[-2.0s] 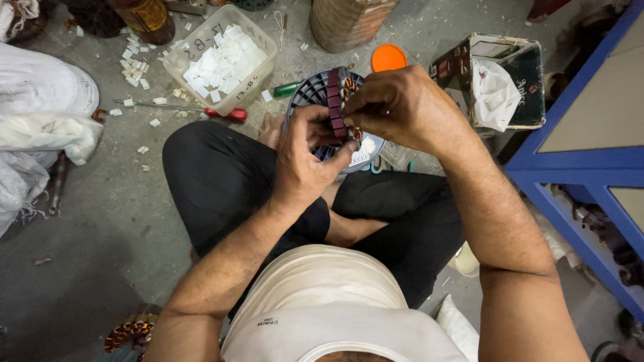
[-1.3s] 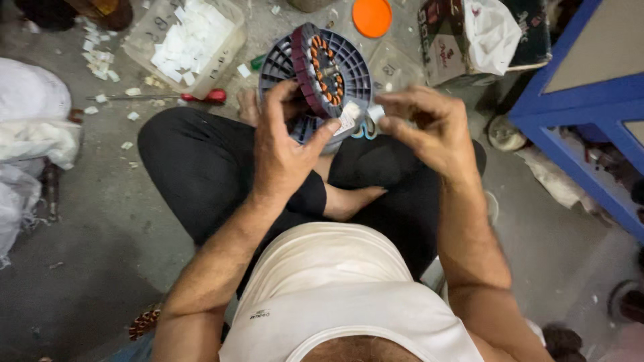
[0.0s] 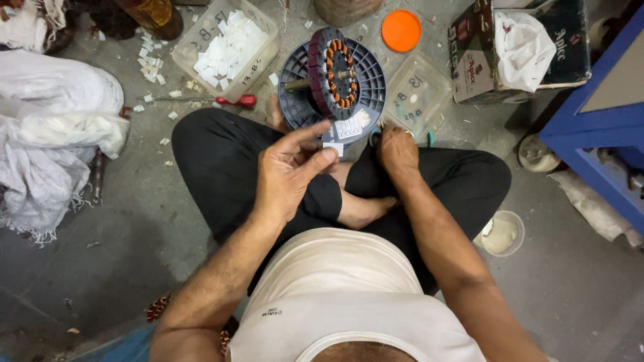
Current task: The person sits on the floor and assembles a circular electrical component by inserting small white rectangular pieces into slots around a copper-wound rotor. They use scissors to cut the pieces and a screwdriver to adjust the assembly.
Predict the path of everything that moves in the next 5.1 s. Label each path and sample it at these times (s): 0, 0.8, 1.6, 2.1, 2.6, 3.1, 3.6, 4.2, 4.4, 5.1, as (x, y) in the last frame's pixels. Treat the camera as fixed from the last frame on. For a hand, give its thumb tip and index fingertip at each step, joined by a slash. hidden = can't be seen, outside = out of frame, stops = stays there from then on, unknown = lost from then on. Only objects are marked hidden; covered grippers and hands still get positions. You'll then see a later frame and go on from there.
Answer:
blue-handled scissors: (376, 134) (421, 164) (392, 173) (387, 174) (400, 165) (364, 141) (361, 142) stops
small white insulation piece: (333, 149) (371, 138) (385, 136) (381, 138) (367, 146) (338, 137) (350, 142) (330, 125) (325, 85) (318, 71)
left hand: (330, 155)/(328, 135) (369, 142)/(371, 129) (381, 139)/(381, 129) (378, 141)/(378, 131) (364, 149)/(365, 141) (330, 142)/(332, 134) (340, 143)/(340, 137) (322, 121)/(319, 119) (321, 107)/(311, 95) (323, 103)/(306, 81)
right hand: (382, 135)/(388, 133) (403, 207)/(409, 157) (380, 223)/(388, 168) (377, 227)/(385, 170) (383, 198)/(397, 157) (364, 137)/(364, 128) (370, 139)/(369, 125) (338, 134)/(330, 112) (336, 94)/(332, 76) (323, 80)/(318, 60)

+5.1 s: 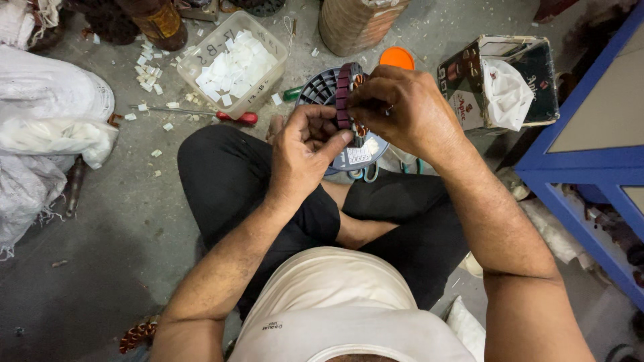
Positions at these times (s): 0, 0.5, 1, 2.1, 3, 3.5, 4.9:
blue-handled scissors: (363, 171) (363, 171) (363, 171) (363, 171) (364, 172) (363, 174) (397, 174)
left hand: (348, 136)/(333, 114) (348, 135)/(338, 111) (346, 134)/(333, 111) (344, 136)/(327, 106) (251, 86)/(248, 68) (247, 94)/(248, 83) (296, 115)/(297, 94)
right hand: (356, 117)/(353, 99) (358, 114)/(360, 102) (353, 114)/(355, 101) (350, 120)/(349, 102) (371, 166)/(376, 155) (362, 164)/(365, 153) (393, 192)/(391, 170)

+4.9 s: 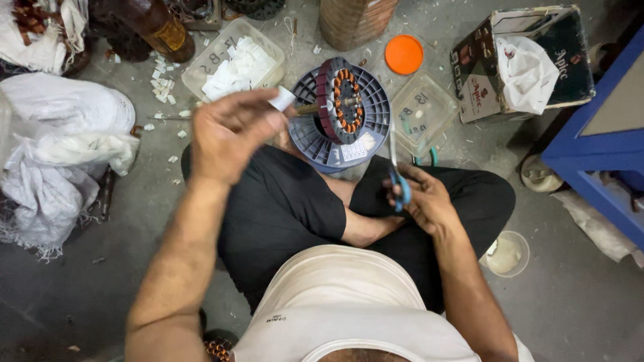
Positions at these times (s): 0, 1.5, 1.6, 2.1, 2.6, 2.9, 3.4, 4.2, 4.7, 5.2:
blue-handled scissors: (395, 169) (406, 210) (406, 210) (403, 205) (380, 167) (372, 166) stops
small white insulation piece: (282, 99) (408, 179) (408, 179) (402, 179) (364, 171) (346, 163) (356, 181) (345, 122) (332, 109) (331, 107)
left hand: (274, 115)/(273, 95) (402, 181)/(402, 170) (402, 181)/(402, 171) (396, 182)/(397, 171) (356, 175)/(356, 165) (338, 170)/(340, 163) (352, 184)/(351, 176) (346, 141)/(322, 125) (340, 138)/(319, 117) (339, 134)/(319, 113)
right hand: (397, 188)/(397, 164) (395, 264)/(407, 196) (394, 264)/(407, 196) (386, 251)/(404, 189) (376, 167)/(383, 149) (380, 151)/(381, 139) (365, 184)/(367, 177) (353, 130)/(351, 113) (340, 118)/(337, 102) (336, 118)/(329, 100)

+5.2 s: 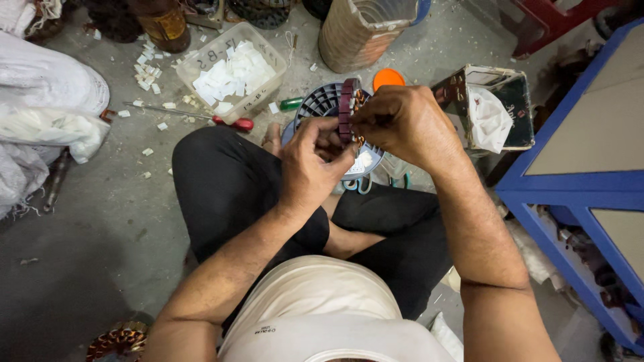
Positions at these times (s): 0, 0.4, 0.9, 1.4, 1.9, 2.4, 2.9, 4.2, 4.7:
blue-handled scissors: (355, 183) (355, 183) (355, 183) (367, 178) (395, 213) (393, 212) (395, 212) (355, 184) (355, 184)
small white insulation piece: (354, 122) (367, 124) (349, 176) (370, 173) (401, 179) (399, 177) (397, 177) (370, 172) (358, 173)
left hand: (354, 147)/(339, 126) (350, 151)/(339, 132) (345, 181)/(346, 173) (369, 180)/(371, 166) (398, 180)/(399, 172) (397, 179)/(398, 171) (394, 181)/(395, 173) (363, 176)/(363, 171) (355, 178)/(350, 175)
right hand: (357, 132)/(354, 115) (366, 141)/(369, 110) (379, 172)/(382, 168) (365, 176)/(371, 162) (387, 265)/(391, 203) (379, 260)/(389, 202) (376, 261)/(391, 204) (392, 175)/(392, 165) (367, 191)/(369, 174)

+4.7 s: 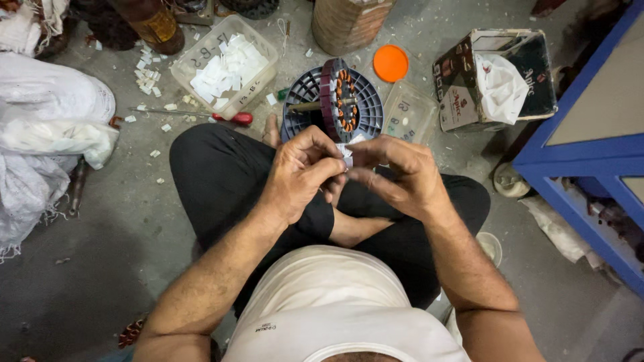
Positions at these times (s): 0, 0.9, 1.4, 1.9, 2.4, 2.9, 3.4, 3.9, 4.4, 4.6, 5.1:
small white insulation piece: (345, 155) (334, 104) (335, 102) (336, 105) (333, 103) (332, 104) (335, 108) hidden hidden hidden hidden
left hand: (342, 160)/(337, 158) (332, 134)/(318, 116) (331, 131)/(318, 108) (328, 130)/(319, 102) (329, 129)/(318, 106) (327, 133)/(315, 111) (330, 134)/(316, 106) (328, 140)/(314, 112) (338, 217)/(339, 187) (337, 219)/(342, 184) (337, 257)/(345, 228)
right hand: (356, 173)/(356, 154) (345, 111)/(339, 97) (346, 111)/(344, 84) (340, 109)/(360, 108) (339, 109)/(339, 98) (336, 110)/(333, 97) (340, 115)/(336, 103) (341, 125)/(337, 107) (352, 201)/(365, 190) (340, 199)/(353, 187) (338, 253)/(365, 226)

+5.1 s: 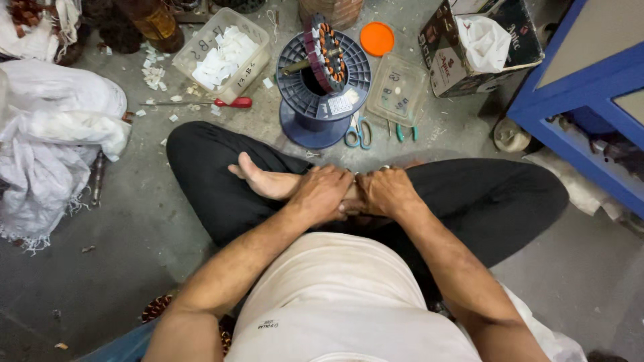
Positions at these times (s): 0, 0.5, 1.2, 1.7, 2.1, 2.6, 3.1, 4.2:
maroon copper-wound rotor with shaft: (326, 54) (326, 54) (327, 48) (330, 36) stops
blue-handled scissors: (358, 128) (358, 128) hidden hidden hidden hidden hidden (413, 93)
small white insulation piece: hidden hidden hidden hidden hidden (239, 47) (232, 45) (378, 30)
left hand: (343, 210)/(348, 180) (342, 106)/(294, 31) (315, 68)/outside (250, 65)/(244, 52) (250, 61)/(244, 53) (244, 47)/(237, 40) (232, 46)/(231, 40) (373, 34)/(371, 16)
right hand: (345, 207)/(369, 180) (349, 160)/(354, 149) (352, 126)/(359, 121) (354, 125)/(360, 123) (357, 129)/(365, 127) (352, 132)/(355, 117) (352, 134)/(359, 117) (412, 127)/(402, 92)

